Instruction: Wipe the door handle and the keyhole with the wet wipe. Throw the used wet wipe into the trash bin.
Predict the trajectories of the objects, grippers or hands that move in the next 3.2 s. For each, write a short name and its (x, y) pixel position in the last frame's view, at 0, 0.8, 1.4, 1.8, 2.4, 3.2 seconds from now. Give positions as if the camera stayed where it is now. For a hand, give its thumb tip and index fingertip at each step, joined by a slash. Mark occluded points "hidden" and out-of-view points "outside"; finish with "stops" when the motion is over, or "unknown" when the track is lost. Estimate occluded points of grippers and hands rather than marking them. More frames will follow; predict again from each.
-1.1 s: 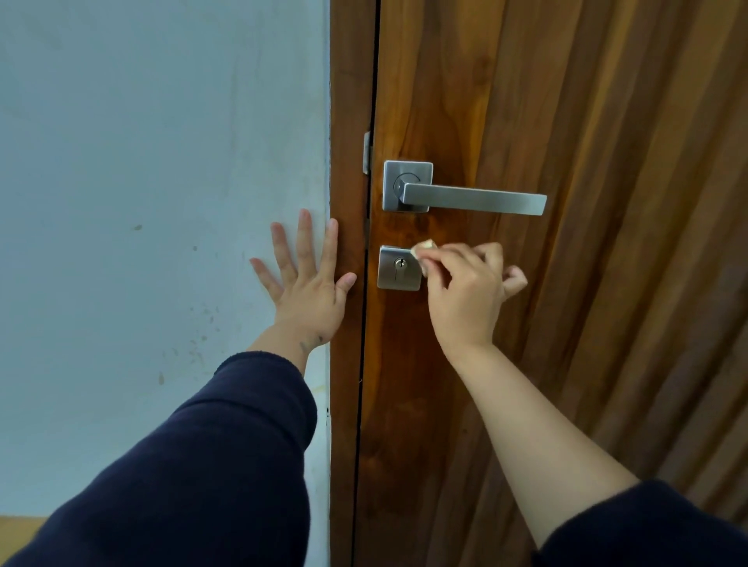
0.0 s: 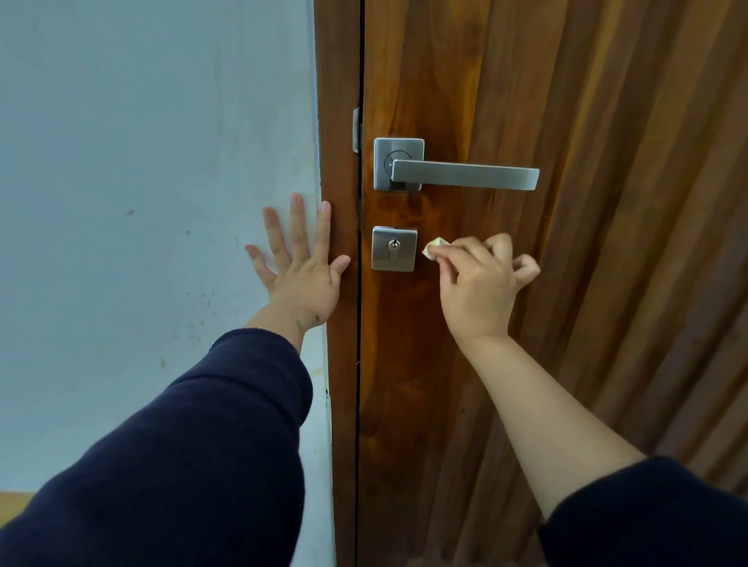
folded white wet wipe: (434, 248) (482, 324) outside outside outside hidden
left hand: (343, 249)/(317, 201) (460, 296)/(456, 283) (741, 416)/(730, 426) outside outside outside
right hand: (446, 254)/(441, 247) (498, 316)/(489, 308) outside outside outside outside

